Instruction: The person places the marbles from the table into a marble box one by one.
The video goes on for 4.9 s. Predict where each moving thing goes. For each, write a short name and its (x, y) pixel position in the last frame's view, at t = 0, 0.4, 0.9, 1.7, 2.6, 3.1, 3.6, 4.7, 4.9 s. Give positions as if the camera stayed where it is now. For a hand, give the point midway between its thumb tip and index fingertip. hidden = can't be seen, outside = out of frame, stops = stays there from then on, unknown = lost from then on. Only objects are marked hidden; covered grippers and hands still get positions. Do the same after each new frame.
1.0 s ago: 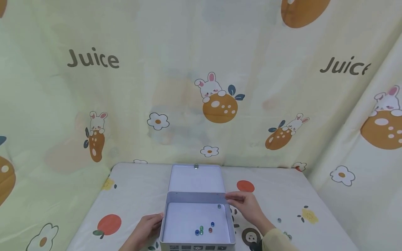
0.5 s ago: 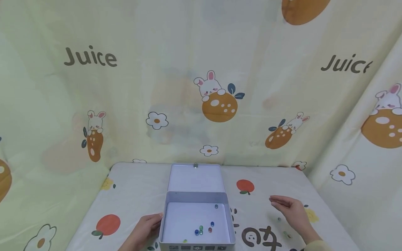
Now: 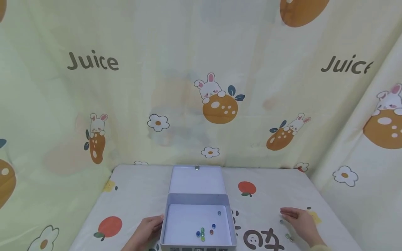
blue-green glass marble: (282, 221) (281, 220) (268, 213) (241, 198) (215, 222) stops
right hand: (286, 210) (284, 218) (285, 215) (248, 191) (220, 194) (238, 195) (292, 211) (292, 236) (292, 235)

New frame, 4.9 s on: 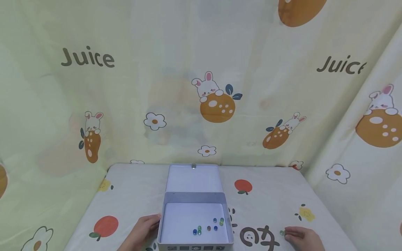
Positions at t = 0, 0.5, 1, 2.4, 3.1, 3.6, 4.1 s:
brownish glass marble: (286, 235) (276, 220) (230, 205) (205, 237) stops
green glass marble: (282, 232) (282, 232) (282, 232) (282, 232) (282, 232) (281, 232) (272, 217)
right hand: (287, 231) (279, 214) (236, 200) (251, 206) (285, 222) (283, 228) (275, 212)

